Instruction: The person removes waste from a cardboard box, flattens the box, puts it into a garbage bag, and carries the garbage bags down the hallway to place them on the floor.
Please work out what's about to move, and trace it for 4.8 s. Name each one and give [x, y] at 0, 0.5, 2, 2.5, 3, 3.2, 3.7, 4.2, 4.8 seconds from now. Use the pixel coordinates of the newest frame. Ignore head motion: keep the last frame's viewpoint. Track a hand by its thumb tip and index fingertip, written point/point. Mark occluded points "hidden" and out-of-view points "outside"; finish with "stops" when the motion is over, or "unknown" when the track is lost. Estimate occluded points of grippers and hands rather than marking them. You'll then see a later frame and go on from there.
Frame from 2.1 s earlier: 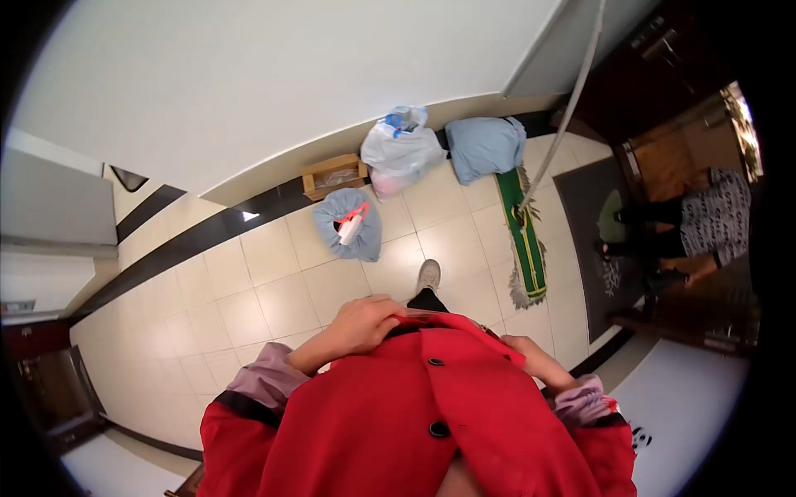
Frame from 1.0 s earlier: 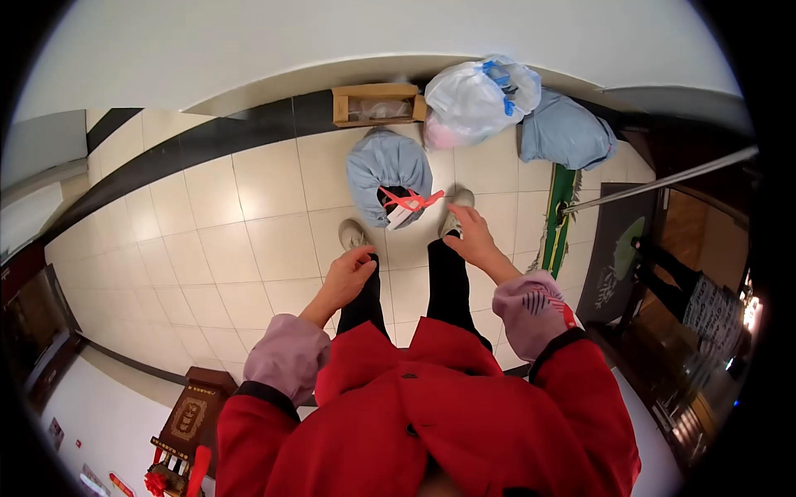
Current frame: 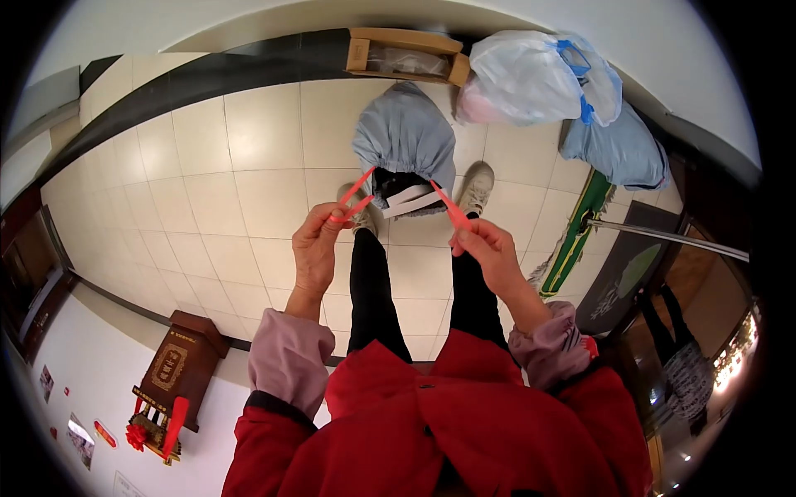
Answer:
gray garbage bag with red drawstring: [404, 147] [338, 180] [248, 150] stops
brown cardboard box: [405, 56] [405, 56] [365, 118] [377, 200] [431, 294] [452, 305] [523, 277] [538, 275] [562, 316]
clear plastic packaging: [408, 60] [408, 60] [370, 123] [396, 206] [419, 289] [443, 286] [628, 372] [596, 402] [530, 393]
dry leaf and white cap scraps: hidden hidden hidden hidden hidden hidden [565, 233] [593, 240] [683, 318]
left hand: [334, 214]/[345, 208] [241, 323]/[246, 282] [320, 180]/[314, 178] [349, 245]/[359, 248] [406, 373]/[408, 369] [422, 351]/[426, 345] [508, 325]/[507, 308] [520, 351]/[520, 328] [522, 444]/[554, 395]
right hand: [463, 234]/[456, 239] [260, 363]/[251, 329] [384, 151]/[380, 138] [388, 259]/[381, 217] [399, 311]/[402, 278] [439, 331]/[449, 303] [623, 392]/[639, 357] [568, 441]/[595, 403] [496, 472]/[573, 441]

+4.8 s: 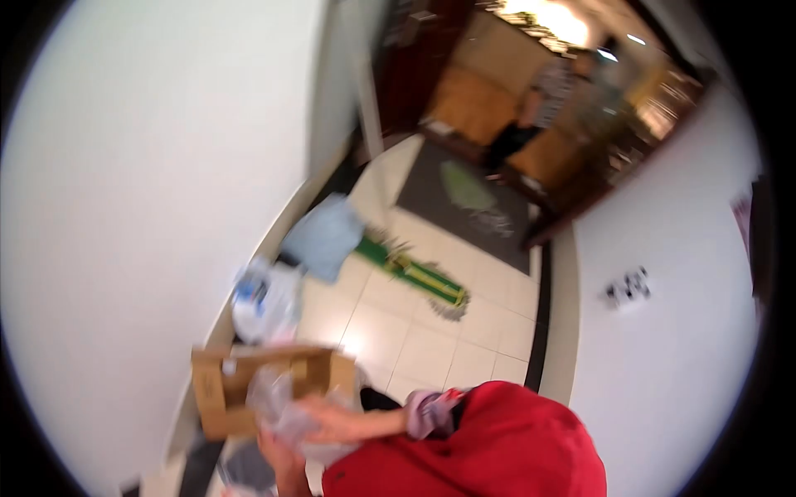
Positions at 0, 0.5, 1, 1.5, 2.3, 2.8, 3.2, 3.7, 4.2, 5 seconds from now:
brown cardboard box: [270, 388] [277, 364] [283, 361] [280, 360] [282, 367] [273, 364] [281, 342] [294, 356] [293, 360] [310, 359]
clear plastic packaging: [286, 410] [315, 416] [323, 418] [324, 421] [333, 426] [320, 416] [303, 439] [307, 470] [317, 472] [328, 465]
dry leaf and white cap scraps: [229, 367] [318, 381] [349, 392] hidden hidden hidden [343, 412] [340, 415] [337, 419] [334, 403]
left hand: [265, 423]/[271, 405] [309, 430]/[301, 409] [319, 436]/[308, 413] [320, 436]/[305, 419] [345, 446]/[341, 432] [308, 432]/[289, 419] [284, 448]/[266, 432] [294, 457]/[279, 436] [297, 462]/[283, 448] [320, 464]/[301, 450]
right hand: [305, 437]/[289, 402] [320, 439]/[308, 404] [328, 445]/[315, 413] [337, 450]/[327, 410] [354, 460]/[346, 434] [340, 447]/[332, 424] [348, 467]/[337, 454] [307, 467]/[277, 456] [324, 461]/[302, 443] [346, 418]/[341, 410]

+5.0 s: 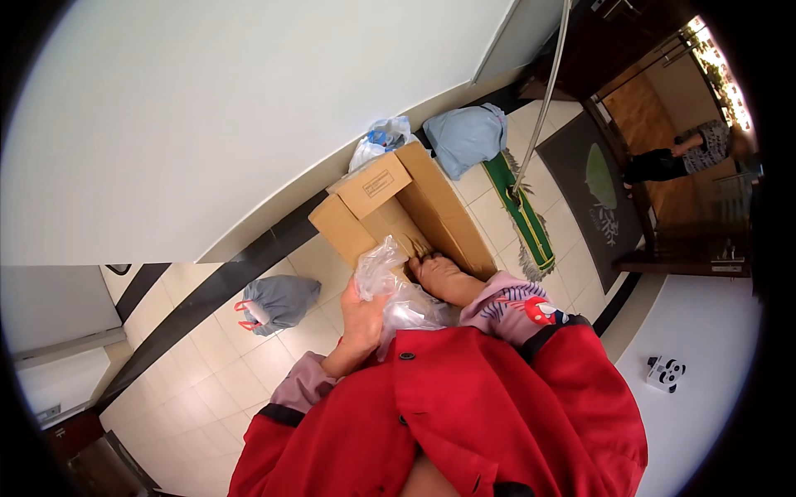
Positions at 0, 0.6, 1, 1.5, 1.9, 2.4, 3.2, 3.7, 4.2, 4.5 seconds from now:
brown cardboard box: [400, 226] [371, 231] [331, 278] stops
clear plastic packaging: [396, 292] [380, 296] [346, 289] [351, 268] [394, 241] [446, 173] [424, 135] [411, 140] [379, 120] [401, 153]
dry leaf and white cap scraps: [419, 255] [428, 247] [441, 247] [409, 252] hidden hidden [450, 132] [429, 145] [397, 126] hidden
white garbage bag with blue drawstring: [383, 140] [383, 140] [383, 140] [383, 140] [383, 140] [383, 140] [383, 140] [383, 140] [396, 142] [410, 137]
left hand: [390, 286]/[381, 263] [353, 277]/[347, 259] [321, 270]/[320, 257] [329, 259]/[324, 240] [381, 235]/[372, 216] [451, 164]/[440, 166] [425, 132]/[428, 135] [409, 135]/[413, 138] [383, 118]/[379, 116] [406, 151]/[403, 148]
right hand: [422, 274]/[420, 266] [429, 255]/[423, 244] [451, 241]/[433, 247] [411, 254]/[408, 262] [403, 241]/[393, 240] [454, 186]/[449, 188] [455, 135]/[450, 137] [434, 145]/[425, 142] [415, 155]/[416, 155] [431, 150]/[431, 147]

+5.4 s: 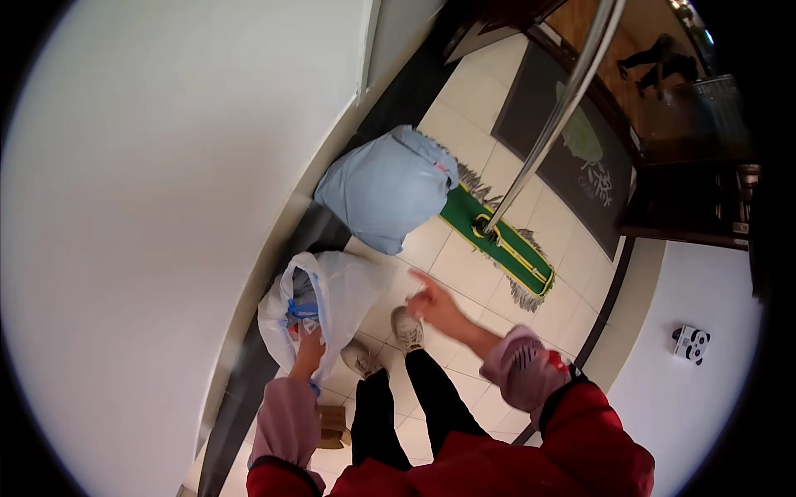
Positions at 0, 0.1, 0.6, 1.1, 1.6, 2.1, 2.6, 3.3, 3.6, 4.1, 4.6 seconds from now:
white garbage bag with blue drawstring: [318, 308] [319, 308] [300, 297] stops
gray garbage bag with red drawstring: [388, 188] [388, 188] [382, 190] [392, 258] [388, 260] [384, 265] [394, 244] [384, 256] [388, 250] [397, 246] [395, 245]
left hand: [325, 340]/[319, 324] [323, 343]/[321, 330] [308, 327]/[306, 318] [354, 264]/[348, 257] [355, 270]/[353, 264] [354, 281]/[351, 275] [339, 287]/[333, 283] [345, 298]/[338, 291] [361, 299]/[346, 290] [373, 311]/[368, 314] [373, 311]/[365, 307]
right hand: [409, 305]/[411, 272] [431, 258]/[439, 230] [399, 202]/[410, 214] [397, 326]/[394, 319] [381, 274]/[380, 266] [441, 256]/[446, 253] [474, 233]/[478, 227] [389, 233]/[390, 226] [418, 216]/[417, 216] [443, 195]/[440, 196] [445, 218]/[448, 223]

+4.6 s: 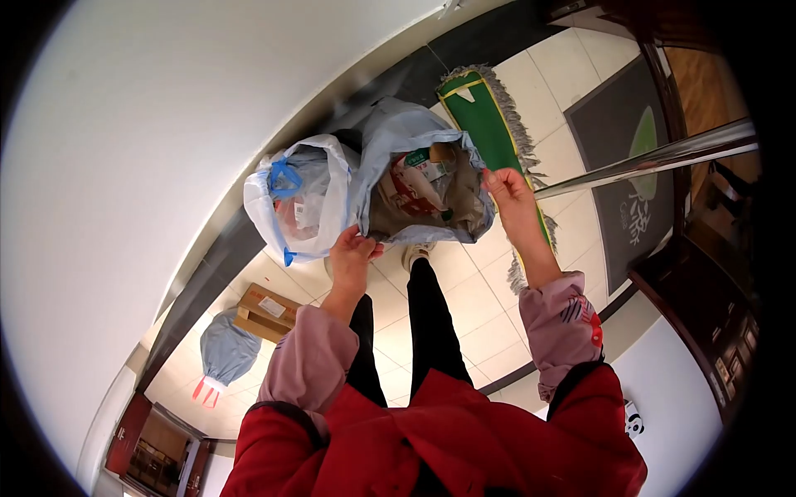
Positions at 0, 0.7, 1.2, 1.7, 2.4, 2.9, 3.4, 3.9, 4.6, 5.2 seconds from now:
white garbage bag with blue drawstring: [301, 198] [301, 198] [301, 198] [294, 199] [300, 239] [309, 253] [315, 264] [316, 271] [315, 294] [311, 274]
gray garbage bag with red drawstring: [423, 174] [401, 175] [393, 169] [396, 176] [375, 265] [388, 226] [387, 228] [398, 228] [394, 239] [399, 240]
left hand: [371, 237]/[364, 229] [374, 239]/[369, 225] [370, 245]/[375, 227] [291, 238]/[254, 214] [293, 315]/[294, 308] [305, 339]/[299, 324] [300, 268]/[295, 254] [246, 273]/[245, 263] [211, 367]/[218, 354] [261, 365]/[254, 328]
right hand: [489, 176]/[490, 182] [401, 248]/[402, 228] [394, 238]/[390, 232] [424, 224]/[423, 224] [428, 301]/[425, 291] [348, 250]/[362, 255] [371, 273]/[381, 281] [378, 278]/[389, 284] [380, 295]/[391, 295] [371, 320]/[377, 322]

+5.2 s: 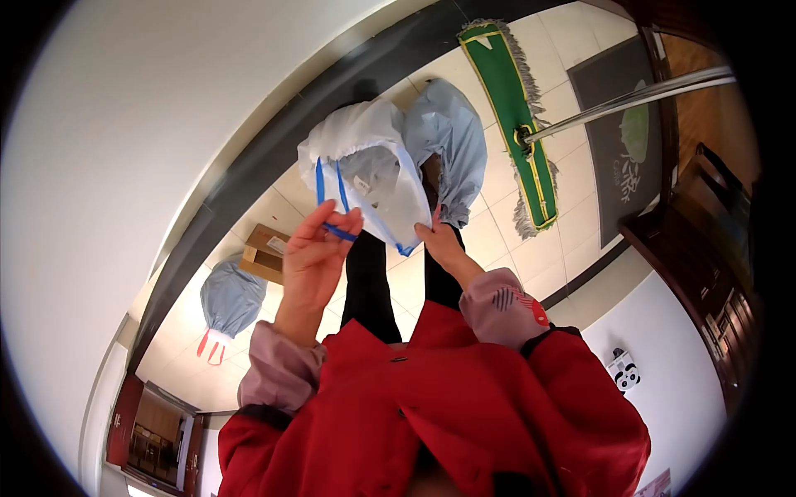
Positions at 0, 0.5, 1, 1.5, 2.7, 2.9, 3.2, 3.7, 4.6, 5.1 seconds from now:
white garbage bag with blue drawstring: [364, 171] [368, 154] [400, 151] [401, 151] [482, 422] hidden hidden hidden [621, 387] hidden
gray garbage bag with red drawstring: [445, 147] [450, 144] [478, 157] [483, 161] [570, 394] [578, 370] [611, 363] [611, 333] [642, 365] hidden
left hand: [337, 248]/[332, 202] [307, 211]/[319, 183] [393, 221]/[400, 209] [398, 236]/[396, 233] [484, 454]/[497, 423] [496, 411]/[502, 395] [540, 419]/[542, 404] [550, 383]/[549, 384] [635, 405]/[633, 409] unknown
right hand: [419, 225]/[420, 232] [427, 217]/[425, 226] [421, 216]/[419, 227] [417, 219]/[415, 225] [474, 446]/[479, 434] [492, 443]/[504, 432] [533, 440]/[547, 447] [650, 465]/[645, 462] [656, 380]/[653, 380] unknown

